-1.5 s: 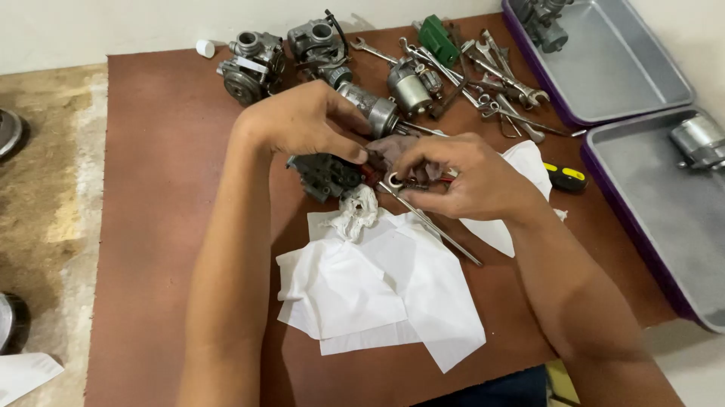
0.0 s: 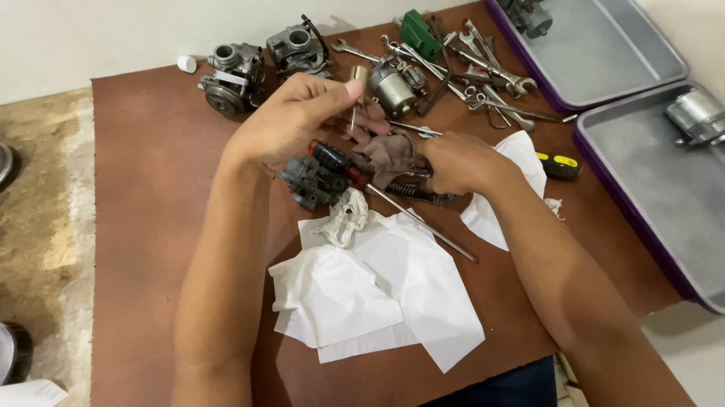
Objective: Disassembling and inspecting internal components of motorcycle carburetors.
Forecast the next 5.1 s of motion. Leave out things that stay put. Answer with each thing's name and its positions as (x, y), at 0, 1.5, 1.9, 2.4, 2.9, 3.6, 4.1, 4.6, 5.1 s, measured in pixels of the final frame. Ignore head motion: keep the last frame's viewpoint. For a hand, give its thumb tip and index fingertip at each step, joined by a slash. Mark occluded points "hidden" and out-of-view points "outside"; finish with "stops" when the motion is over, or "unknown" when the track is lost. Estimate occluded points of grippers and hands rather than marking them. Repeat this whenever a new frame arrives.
brass throttle slide with needle: (358, 81) (390, 90) (369, 98) (371, 111) (368, 112) (379, 77) (377, 90) stops
left hand: (360, 83)/(377, 119) (389, 73)/(427, 65) (352, 77)/(393, 103) (356, 94)/(382, 123) (352, 93)/(380, 116) (358, 72)/(391, 91) (358, 75)/(390, 91) (358, 76)/(387, 97) (362, 71)/(387, 96)
right hand: (436, 188)/(439, 172) (398, 104)/(388, 122) (372, 113)/(363, 134) (369, 118)/(358, 132) (378, 120)/(368, 134) (393, 89)/(383, 109) (385, 100)/(376, 119) (387, 106)/(375, 120) (376, 106)/(366, 121)

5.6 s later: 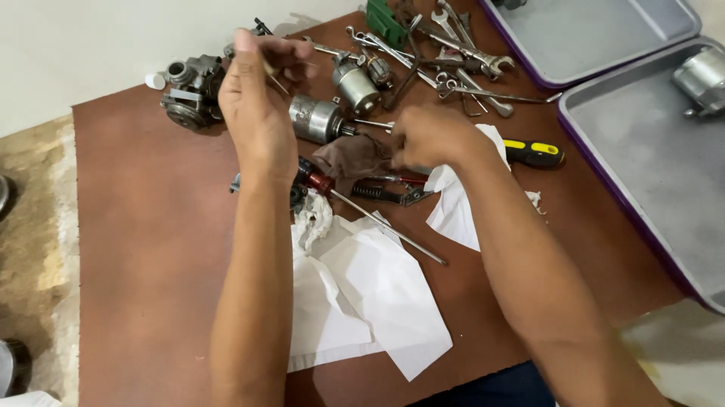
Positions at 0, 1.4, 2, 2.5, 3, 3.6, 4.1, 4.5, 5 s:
brass throttle slide with needle: (266, 67) (333, 91) (338, 90) (339, 94) (339, 94) (341, 99) (351, 97) (364, 103) (328, 89)
clear tester screwdriver with red cap: (397, 179) (517, 45) (462, 89) (442, 94) (437, 95) (433, 90) (432, 72) (439, 47) (503, 21)
left hand: (242, 43)/(291, 55) (367, 95)/(359, 80) (365, 101)/(365, 77) (357, 106)/(367, 78) (355, 109)/(368, 77) (373, 94)/(370, 92) (368, 95)/(368, 95) (377, 112)/(371, 108) (303, 49)/(328, 77)
right hand: (406, 167)/(407, 158) (407, 81)/(414, 47) (371, 101)/(383, 73) (363, 112)/(373, 89) (360, 113)/(373, 87) (361, 96)/(366, 93) (373, 88)/(377, 81) (375, 77)/(387, 79) (430, 49)/(416, 58)

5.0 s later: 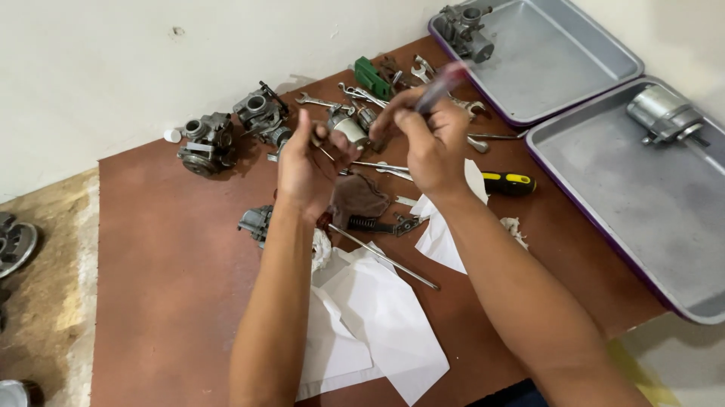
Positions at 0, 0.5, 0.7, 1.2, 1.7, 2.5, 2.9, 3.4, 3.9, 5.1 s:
brass throttle slide with needle: (317, 141) (319, 135) (326, 139) (333, 159) (333, 162) (317, 154) (317, 148) (336, 172) (337, 186) (298, 171)
clear tester screwdriver with red cap: (433, 93) (351, 156) (358, 165) (359, 173) (358, 175) (387, 159) (394, 151) (409, 140) (412, 138) (404, 150)
left hand: (295, 111)/(317, 132) (293, 104)/(326, 123) (304, 107)/(336, 126) (302, 126)/(341, 136) (291, 131)/(345, 132) (266, 124)/(329, 124) (239, 132)/(317, 130) (281, 178)/(380, 166) (270, 167)/(363, 185) (238, 132)/(280, 176)
right hand: (395, 109)/(385, 116) (333, 155)/(334, 160) (337, 151)/(333, 158) (342, 154)/(335, 162) (339, 155)/(333, 164) (335, 147)/(331, 150) (338, 146)/(339, 154) (348, 154)/(350, 149) (332, 156)/(344, 142) (342, 167)/(334, 158)

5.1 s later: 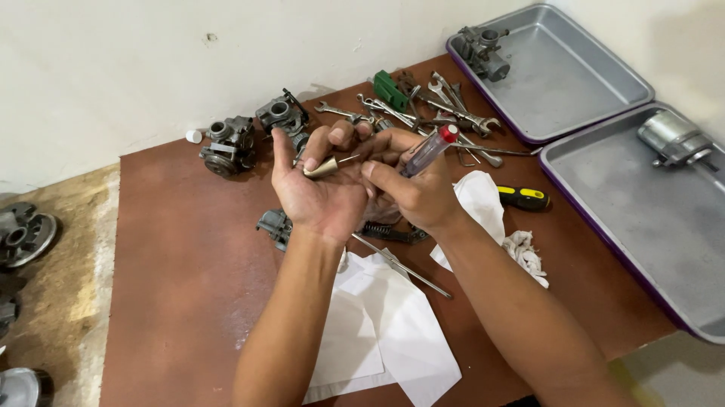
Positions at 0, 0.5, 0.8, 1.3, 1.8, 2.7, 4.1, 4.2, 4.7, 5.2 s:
brass throttle slide with needle: (322, 168) (326, 169) (324, 168) (319, 173) (321, 174) (330, 176) (303, 151) (332, 156) (369, 166) (358, 176)
clear tester screwdriver with red cap: (426, 153) (422, 175) (437, 168) (450, 169) (454, 172) (436, 182) (382, 233) stops
left hand: (266, 128)/(305, 172) (279, 125)/(300, 174) (287, 121)/(300, 172) (286, 123)/(295, 178) (287, 125)/(294, 180) (284, 121)/(302, 184) (243, 122)/(321, 144) (281, 122)/(354, 146) (293, 110)/(358, 99) (255, 118)/(282, 140)
right hand: (364, 167)/(357, 158) (355, 167)/(356, 158) (370, 158)/(362, 155) (376, 159)/(363, 158) (376, 162)/(365, 164) (361, 179)/(369, 179) (358, 182)/(356, 148) (344, 185)/(338, 135) (354, 177)/(365, 157) (367, 178)/(356, 166)

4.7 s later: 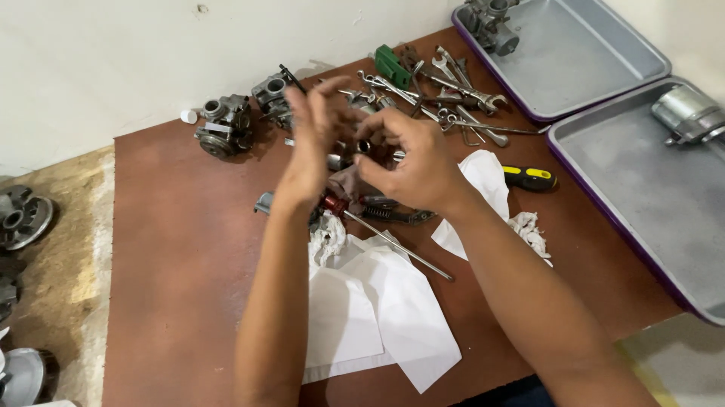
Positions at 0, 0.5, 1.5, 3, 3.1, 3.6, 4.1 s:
brass throttle slide with needle: (365, 146) (354, 157) hidden hidden hidden (408, 125) (413, 112)
thin metal coil spring: hidden hidden hidden (371, 151) (371, 153) (348, 147) (378, 172)
left hand: (283, 86)/(354, 76) (247, 98)/(277, 122) (324, 179)/(308, 169) (361, 128)/(385, 141) (363, 125)/(383, 141) (348, 111)/(362, 148) (387, 136)/(391, 180)
right hand: (350, 158)/(360, 136) (364, 160)/(352, 147) (382, 206)/(400, 207) (382, 164)/(379, 163) (380, 157)/(381, 161) (408, 100)/(406, 108) (420, 94)/(414, 87)

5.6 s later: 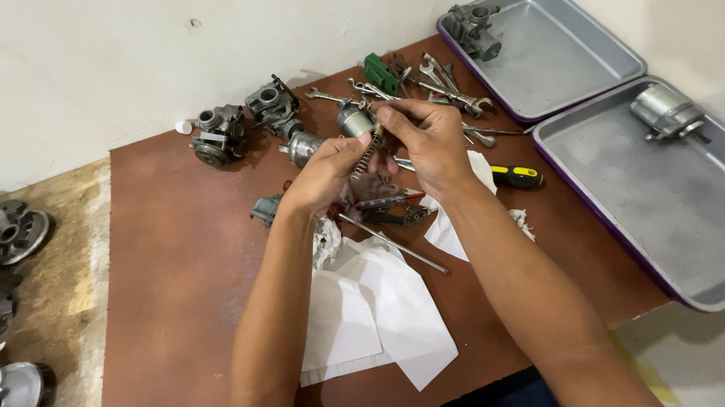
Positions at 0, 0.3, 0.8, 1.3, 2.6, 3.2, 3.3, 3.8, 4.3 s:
thin metal coil spring: (366, 157) (362, 153) (360, 153) (363, 151) (340, 158) stops
left hand: (371, 129)/(382, 161) (367, 124)/(379, 154) (361, 121)/(372, 155) (352, 122)/(363, 167) (344, 122)/(333, 167) (344, 124)/(328, 166) (343, 124)/(327, 167) (347, 125)/(330, 167) (347, 126)/(333, 168)
right hand: (380, 112)/(375, 109) (380, 113)/(373, 107) (381, 125)/(374, 104) (372, 149)/(381, 109) (380, 123)/(370, 125) (388, 118)/(362, 123) (389, 119)/(364, 126) (379, 121)/(361, 126) (386, 122)/(360, 124)

